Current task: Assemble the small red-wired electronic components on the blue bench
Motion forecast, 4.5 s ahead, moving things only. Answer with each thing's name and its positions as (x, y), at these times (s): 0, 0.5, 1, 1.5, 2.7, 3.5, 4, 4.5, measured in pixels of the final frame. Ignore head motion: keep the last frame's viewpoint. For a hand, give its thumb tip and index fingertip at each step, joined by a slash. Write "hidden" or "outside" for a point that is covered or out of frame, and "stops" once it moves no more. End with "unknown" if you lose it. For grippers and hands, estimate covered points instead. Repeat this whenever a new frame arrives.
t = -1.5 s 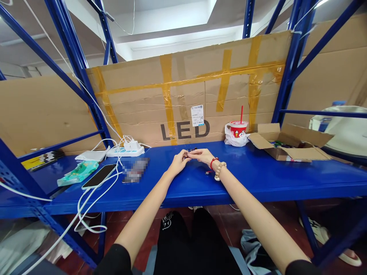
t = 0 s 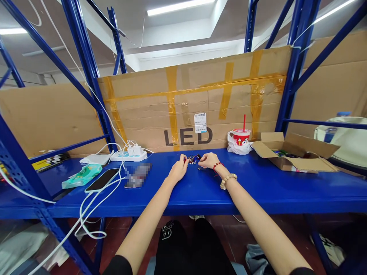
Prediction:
left hand: (189, 159)/(188, 161) (190, 162)/(187, 165) (192, 165)/(190, 168) (190, 163)/(190, 165) (189, 161)/(192, 160) (193, 165)/(196, 163) stops
right hand: (199, 164)/(199, 163) (197, 161)/(194, 159) (194, 163)/(192, 161) (190, 160)/(190, 158) (188, 159)/(189, 160) (191, 163)/(193, 165) stops

